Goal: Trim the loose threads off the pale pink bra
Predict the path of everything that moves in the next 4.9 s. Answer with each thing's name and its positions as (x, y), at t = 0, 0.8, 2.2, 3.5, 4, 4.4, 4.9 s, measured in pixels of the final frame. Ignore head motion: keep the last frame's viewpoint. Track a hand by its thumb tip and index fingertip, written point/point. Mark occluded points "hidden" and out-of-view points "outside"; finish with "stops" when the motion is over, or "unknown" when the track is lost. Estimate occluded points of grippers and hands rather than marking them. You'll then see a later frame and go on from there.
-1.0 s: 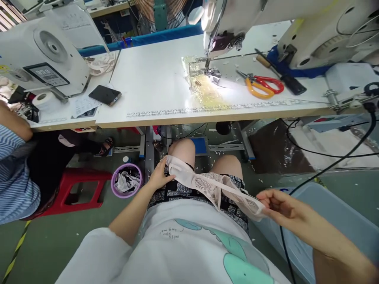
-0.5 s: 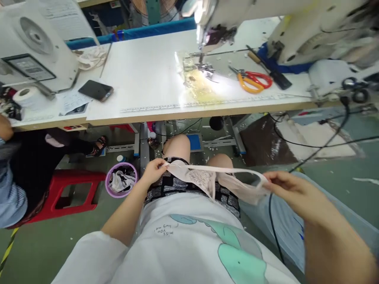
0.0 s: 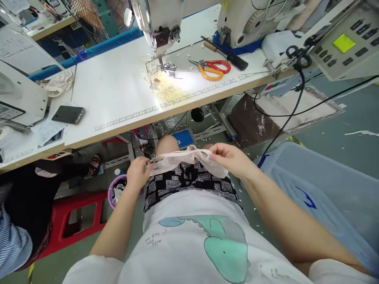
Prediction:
pale pink lace bra: (187, 160) (194, 166) (189, 159) (194, 153) stops
left hand: (155, 165)/(154, 165) (195, 163)/(193, 168) (190, 164)/(188, 164) (187, 169)/(187, 169) (190, 170)/(189, 171) (189, 167)/(186, 170) (188, 168)/(188, 169)
right hand: (208, 155)/(211, 156) (203, 156)/(205, 156) (193, 168)/(193, 166) (195, 168)/(194, 171) (194, 169)/(194, 172) (193, 171)/(192, 171) (193, 168)/(195, 171)

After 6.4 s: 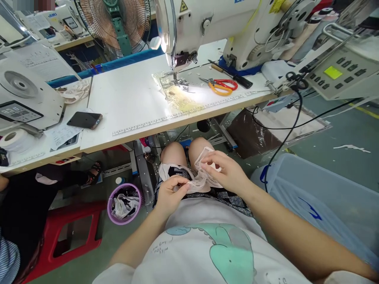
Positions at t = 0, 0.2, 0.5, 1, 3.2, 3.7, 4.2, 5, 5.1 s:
pale pink lace bra: (197, 175) (197, 170) (197, 167) (199, 166) stops
hand needle with white thread: hidden hidden hidden hidden hidden hidden outside (233, 142) (233, 142)
right hand: (202, 166)/(201, 166) (198, 185)/(197, 184) (195, 181)/(195, 185) (197, 179)/(197, 181) (305, 20)/(314, 15) unknown

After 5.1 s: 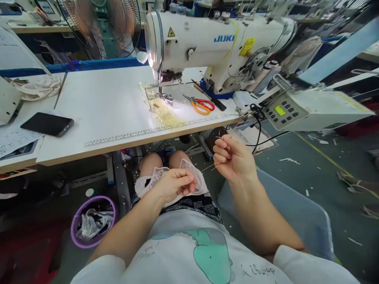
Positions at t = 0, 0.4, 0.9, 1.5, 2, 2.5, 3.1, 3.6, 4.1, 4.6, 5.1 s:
hand needle with white thread: (210, 164) (220, 139) (205, 161) (205, 158) (215, 134) (230, 135) (222, 172) (188, 183) (189, 179) stops
left hand: (196, 178)/(195, 185) (178, 174)/(178, 171) (203, 171)/(203, 170) (208, 175)/(202, 179) (202, 174)/(194, 178) (215, 165)/(218, 165) (186, 180)/(187, 184) (192, 184)/(187, 187) (182, 175)/(184, 184) (186, 180)/(185, 187) (186, 183)/(184, 186)
right hand: (220, 139)/(228, 144) (225, 140)/(232, 145) (213, 146)/(218, 150) (214, 143)/(218, 147) (219, 132)/(219, 138) (236, 137)/(226, 139) (231, 151)/(230, 151) (191, 183)/(189, 187) (191, 179)/(194, 186) (195, 174)/(196, 181) (195, 177)/(199, 186)

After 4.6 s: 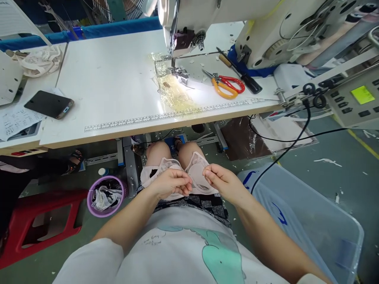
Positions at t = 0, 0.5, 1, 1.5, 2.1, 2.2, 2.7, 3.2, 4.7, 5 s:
hand needle with white thread: (199, 177) (199, 179) (207, 181) (205, 172) (208, 180) (207, 179) (208, 178) (216, 165) (199, 176) (200, 176)
left hand: (194, 179)/(192, 184) (193, 182)/(191, 183) (200, 176)/(204, 184) (199, 176)/(199, 172) (202, 183)/(200, 186) (202, 183)/(200, 186) (201, 181)/(199, 185) (198, 176)/(196, 180) (200, 177)/(201, 175) (201, 178)/(201, 175)
right hand: (205, 171)/(206, 179) (206, 176)/(209, 186) (211, 179)/(211, 188) (213, 176)/(213, 184) (214, 173)/(213, 180) (214, 173)/(212, 180) (215, 171)/(214, 178) (223, 167)/(218, 166) (199, 180)/(199, 183) (200, 179)/(199, 183)

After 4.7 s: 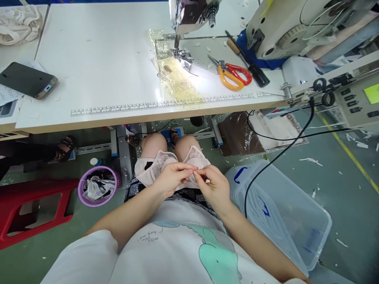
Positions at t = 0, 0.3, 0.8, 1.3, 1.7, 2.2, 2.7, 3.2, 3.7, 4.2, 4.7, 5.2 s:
hand needle with white thread: (196, 170) (196, 169) (192, 171) (193, 174) (194, 170) (194, 168) (192, 169) (188, 174) (194, 177) (198, 173) (197, 171) (232, 175)
left hand: (197, 171)/(198, 169) (198, 172)/(198, 169) (194, 167)/(194, 169) (192, 173)/(195, 175) (191, 176)/(196, 179) (191, 176)/(195, 180) (192, 175)/(194, 178) (193, 168)/(191, 170) (194, 178)/(197, 182) (195, 180)/(197, 182) (193, 180)/(194, 183) (189, 183)/(192, 184)
right hand: (195, 173)/(194, 177) (196, 173)/(195, 177) (191, 175)/(191, 176) (192, 181)/(190, 177) (198, 170)/(195, 174) (197, 167)/(196, 172) (195, 166)/(194, 173) (191, 179)/(187, 182) (196, 176)/(195, 176) (200, 169)/(200, 172) (202, 161)/(203, 167) (285, 152)/(289, 157)

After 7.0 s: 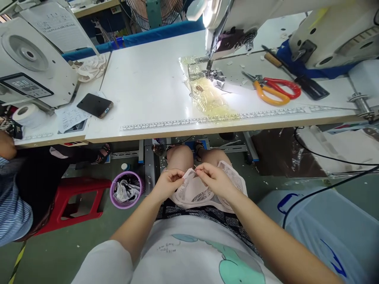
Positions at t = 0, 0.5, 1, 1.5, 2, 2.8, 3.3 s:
pale pink lace bra: (204, 189) (221, 208) (230, 209) (229, 202) (228, 201) (232, 200) (233, 196)
hand needle with white thread: (195, 170) (206, 185) (224, 208) (206, 197) (204, 196) (213, 194) (202, 191)
left hand: (187, 178)/(187, 177) (196, 193)/(193, 195) (200, 191)/(202, 191) (202, 196)/(207, 191) stops

